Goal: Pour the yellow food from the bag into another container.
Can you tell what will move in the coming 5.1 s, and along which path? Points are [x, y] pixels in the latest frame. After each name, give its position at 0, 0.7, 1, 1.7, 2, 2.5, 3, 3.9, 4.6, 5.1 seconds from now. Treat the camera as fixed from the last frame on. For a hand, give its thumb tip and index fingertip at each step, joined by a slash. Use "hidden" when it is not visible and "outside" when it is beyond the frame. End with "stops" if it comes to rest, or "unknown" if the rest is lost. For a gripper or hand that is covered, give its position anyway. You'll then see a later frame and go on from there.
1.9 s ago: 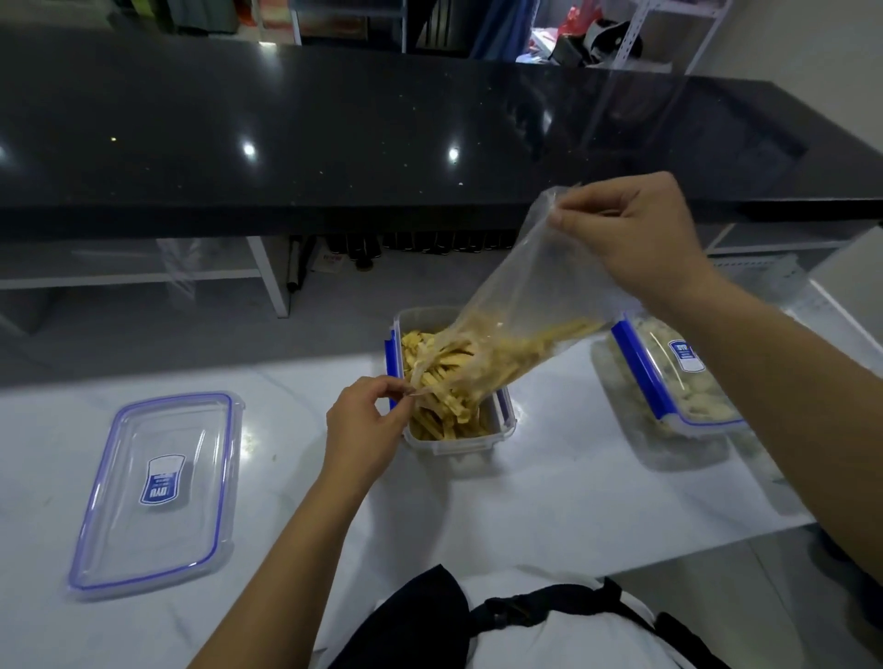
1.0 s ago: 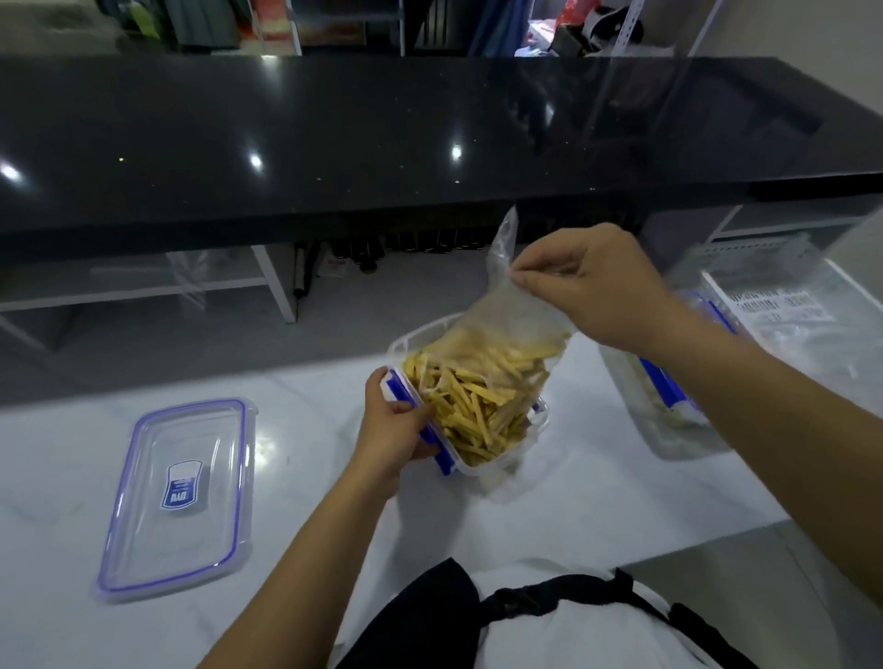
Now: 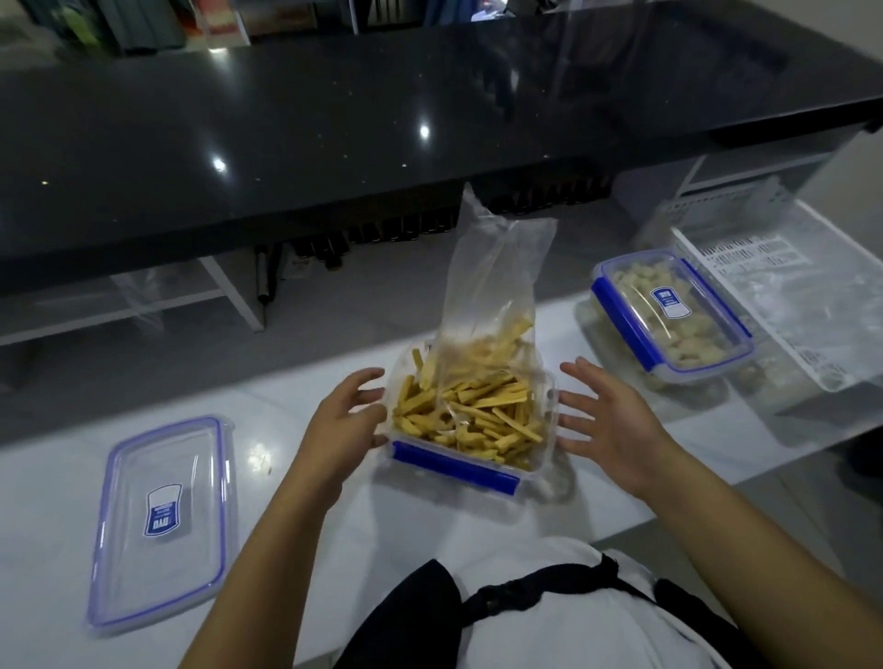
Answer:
clear plastic bag: [490, 290] [486, 328] [484, 331] [500, 331] [508, 325] [522, 336] [517, 338] [527, 280] [546, 274] [534, 235]
clear container with blue latches: [469, 418] [492, 435] stops
pile of yellow food sticks: [469, 404] [489, 420] [489, 420] [490, 424] [493, 430] [495, 429] [497, 435] [490, 425] stops
left hand: [381, 405]/[385, 370] [469, 342]/[445, 326] [469, 338]/[458, 343] [439, 353]/[453, 350] [436, 346]/[450, 341] [459, 372]/[467, 369] [461, 389]/[479, 402] [441, 335]/[459, 328] [453, 330]/[469, 323] [425, 304]/[441, 293]
right hand: [570, 362]/[555, 368] [516, 324]/[513, 343] [516, 322]/[520, 349] [568, 318]/[567, 328] [591, 317]/[588, 316] [546, 376]/[539, 363] [540, 395]/[523, 399] [579, 333]/[564, 327] [596, 332]/[583, 324] [592, 293]/[585, 289]

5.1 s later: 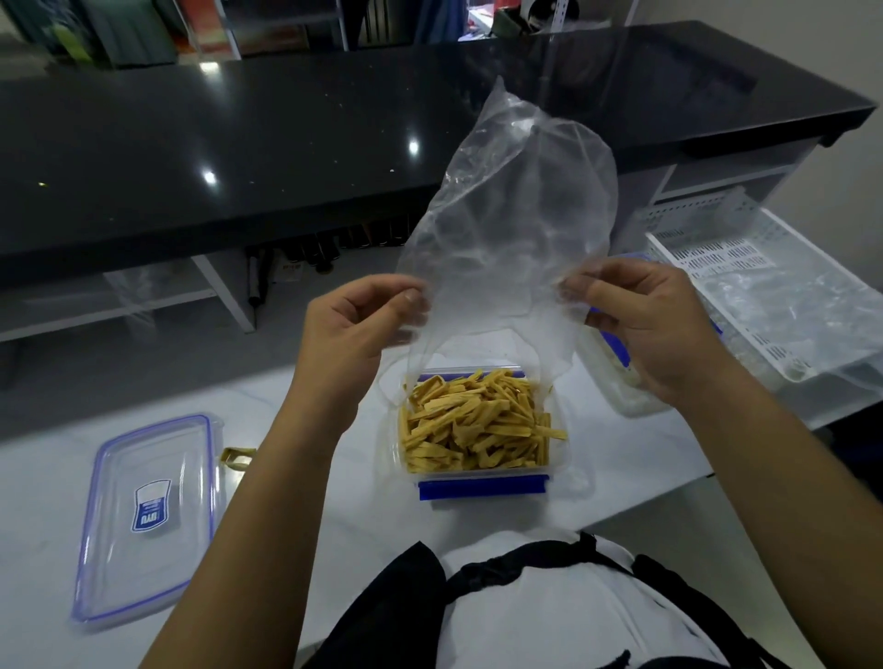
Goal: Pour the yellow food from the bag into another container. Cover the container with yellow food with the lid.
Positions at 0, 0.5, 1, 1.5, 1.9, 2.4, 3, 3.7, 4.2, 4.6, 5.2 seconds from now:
clear plastic bag: [510, 228] [621, 279] [848, 291] [805, 311] [784, 319] [765, 298] stops
clear lid with blue rim: [149, 515] [149, 515] [149, 515] [149, 515] [149, 515] [149, 515] [149, 515] [149, 515] [149, 515] [158, 507] [447, 361]
small yellow food piece: [237, 458] [237, 458] [237, 458] [237, 458] [237, 458] [237, 458] [253, 451] hidden hidden hidden hidden
left hand: [410, 295]/[426, 283] [499, 313]/[509, 291] [807, 343]/[847, 321] [777, 280]/[744, 251] [777, 314]/[743, 280] [584, 352]/[525, 310] [268, 486]/[250, 434] [426, 433]/[444, 402] [270, 493]/[145, 471] [244, 530]/[107, 519] [544, 424]/[407, 358]
right hand: [565, 282]/[559, 279] [677, 301]/[677, 295] outside [779, 285]/[764, 255] [781, 303]/[757, 282] [720, 317]/[667, 263] [519, 487]/[497, 362] [510, 493]/[529, 371] [516, 465]/[508, 355] [521, 446]/[492, 344] [506, 339]/[476, 330]

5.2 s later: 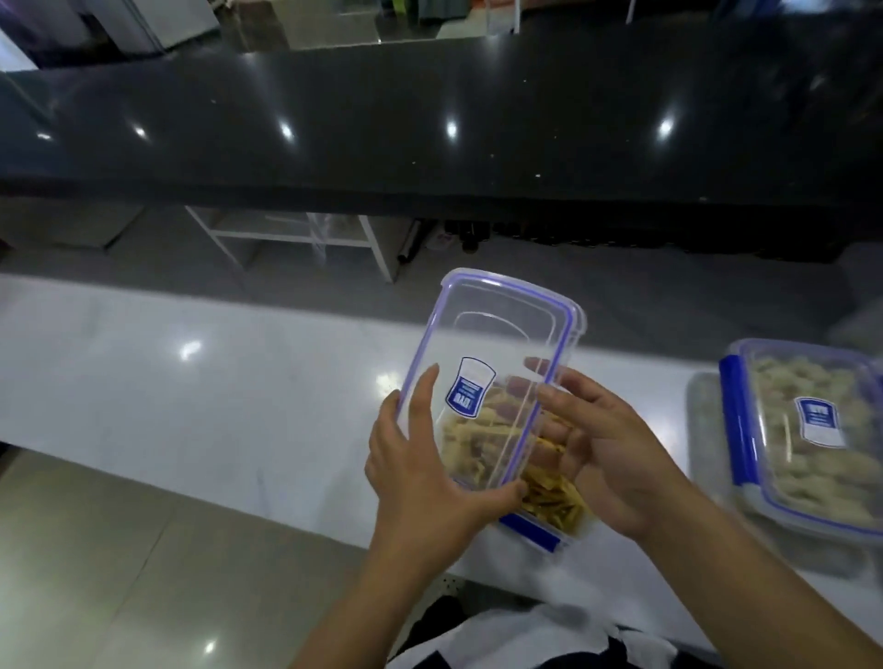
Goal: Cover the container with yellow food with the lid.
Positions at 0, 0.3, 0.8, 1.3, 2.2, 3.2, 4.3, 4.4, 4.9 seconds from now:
clear container with blue latches: [517, 466] [517, 466] [517, 466] [517, 466] [526, 448] [537, 437] [517, 446] stops
clear lid with blue rim: [486, 383] [540, 411] [586, 417] [584, 436] [611, 449] [696, 538] [522, 442] stops
pile of yellow food sticks: [513, 458] [513, 458] [513, 458] [513, 458] [530, 434] [540, 431] [520, 428] stops
left hand: [534, 491]/[437, 366] [516, 447]/[462, 370] [566, 424]/[547, 352] [424, 434]/[427, 401] [444, 445]/[456, 414] [477, 442]/[478, 393] [463, 445]/[472, 403] [465, 443]/[474, 403] [466, 438]/[473, 396]
right hand: [537, 391]/[522, 367] [605, 390]/[581, 370] [553, 467]/[599, 343] [543, 500]/[580, 385] [593, 482]/[605, 401] [702, 537]/[678, 476] [462, 472]/[529, 407] [463, 465]/[530, 402] [469, 466]/[535, 404]

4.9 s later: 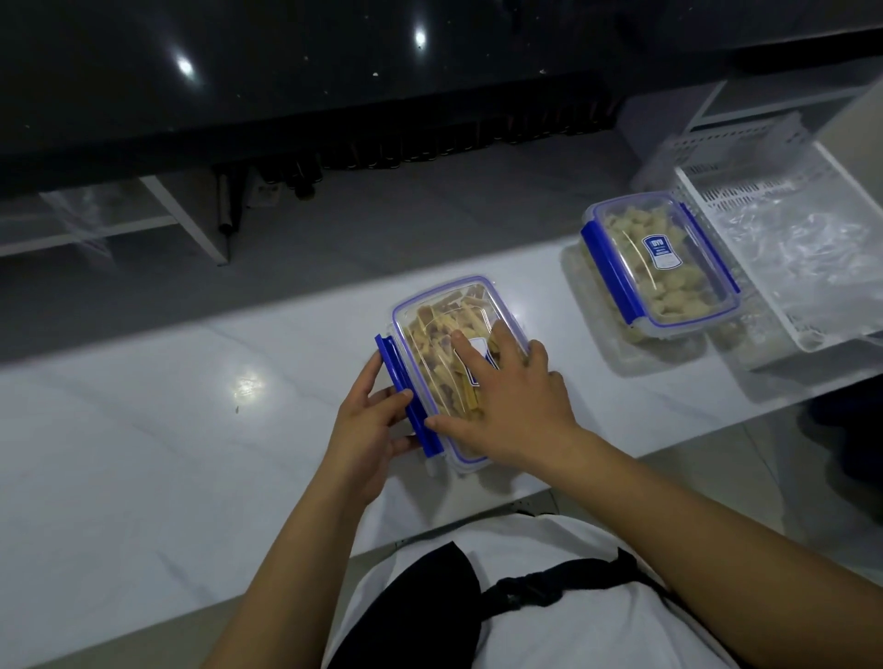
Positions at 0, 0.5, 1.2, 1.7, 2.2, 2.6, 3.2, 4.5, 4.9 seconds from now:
clear container with blue latches: [459, 375] [469, 375] [479, 375] [483, 375] [483, 373] [482, 372] [486, 371] [503, 335] [506, 337]
clear lid with blue rim: [469, 368] [473, 371] [478, 370] [478, 372] [478, 369] [477, 369] [480, 367] [568, 372] [568, 376]
pile of yellow food sticks: [455, 359] [463, 370] [476, 376] [478, 375] [478, 373] [477, 373] [480, 370] [501, 322] [502, 324]
left hand: [407, 392]/[392, 348] [429, 379]/[394, 337] [445, 392]/[399, 340] [444, 392]/[399, 340] [445, 389]/[398, 337] [443, 390]/[399, 335] [432, 381]/[402, 341] [470, 368]/[432, 329] [473, 368]/[433, 329]
right hand: [429, 416]/[460, 328] [462, 420]/[456, 332] [517, 368]/[518, 318] [515, 361]/[517, 337] [521, 364]/[517, 331] [516, 355]/[518, 329] [523, 357]/[515, 304] [545, 440]/[547, 336] [541, 441]/[546, 338]

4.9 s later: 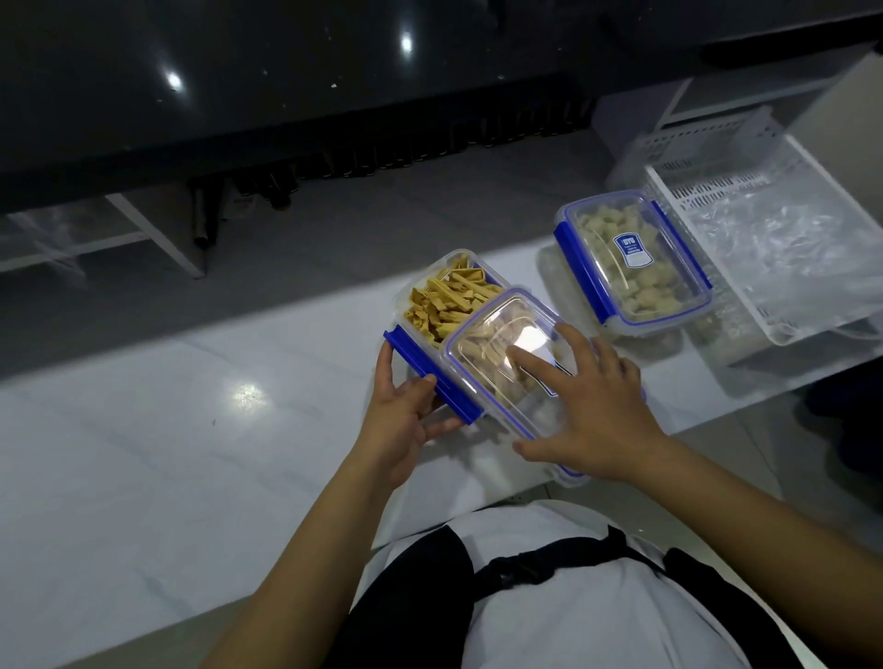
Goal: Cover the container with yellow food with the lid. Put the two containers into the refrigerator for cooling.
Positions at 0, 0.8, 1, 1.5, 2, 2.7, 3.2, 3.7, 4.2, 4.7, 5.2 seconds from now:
clear container with blue latches: [473, 341] [470, 341] [469, 342] [468, 343] [465, 342] [467, 343] [464, 371] [469, 371] [465, 372] [462, 374] [500, 393]
clear lid with blue rim: [537, 378] [506, 358] [493, 343] [474, 336] [472, 335] [474, 335] [467, 365] [469, 364] [467, 365] [464, 366] [502, 386]
pile of yellow food sticks: [473, 328] [470, 334] [472, 335] [462, 329] [459, 334] [460, 330] [464, 369] [469, 368] [464, 369] [461, 370] [501, 390]
left hand: [444, 373]/[406, 335] [434, 374]/[400, 338] [436, 375]/[401, 338] [429, 370]/[398, 330] [423, 377]/[398, 335] [425, 371]/[397, 330] [435, 379]/[389, 331] [435, 379]/[389, 330] [462, 416]/[406, 339] [442, 410]/[393, 354] [479, 428]/[443, 368]
right hand: [511, 443]/[514, 341] [477, 422]/[487, 330] [469, 403]/[481, 310] [448, 371]/[456, 309] [452, 370]/[468, 304] [441, 374]/[459, 305] [502, 372]/[488, 305] [507, 359]/[514, 321] [492, 416]/[502, 348] [506, 404]/[523, 355] [559, 403]/[561, 391]

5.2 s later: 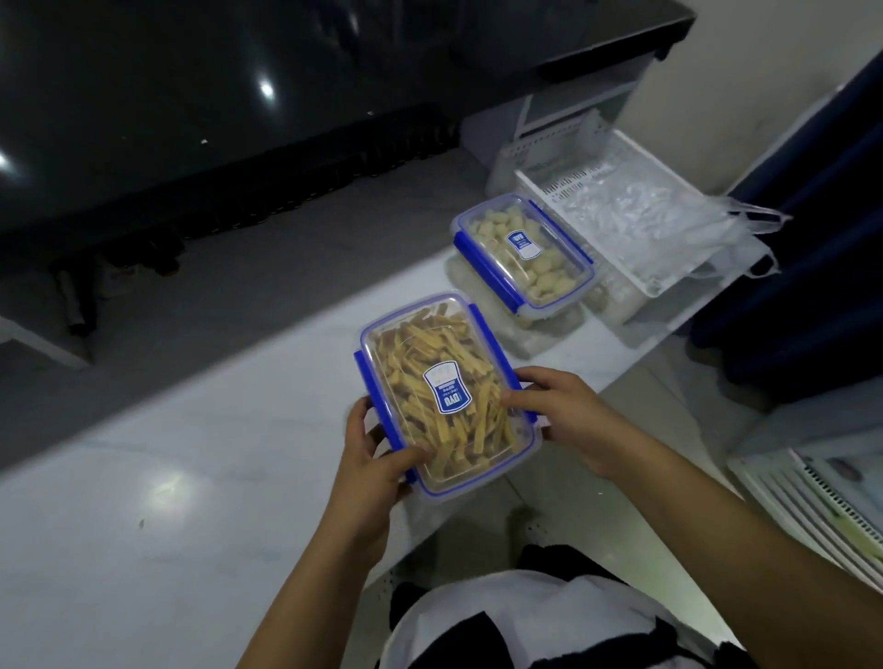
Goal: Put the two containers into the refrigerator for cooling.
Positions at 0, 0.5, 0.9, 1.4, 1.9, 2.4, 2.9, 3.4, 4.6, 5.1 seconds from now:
clear container with blue latches: [447, 399] [845, 384] outside outside outside outside outside outside outside outside
clear lid with blue rim: [447, 392] [845, 378] outside outside outside outside outside outside outside outside
pile of yellow food sticks: [447, 396] [844, 381] outside outside outside outside outside outside outside outside
left hand: [435, 437]/[387, 390] [814, 412]/[763, 325] outside outside outside outside outside outside outside outside
right hand: [501, 393]/[500, 382] outside outside outside outside outside outside outside outside outside

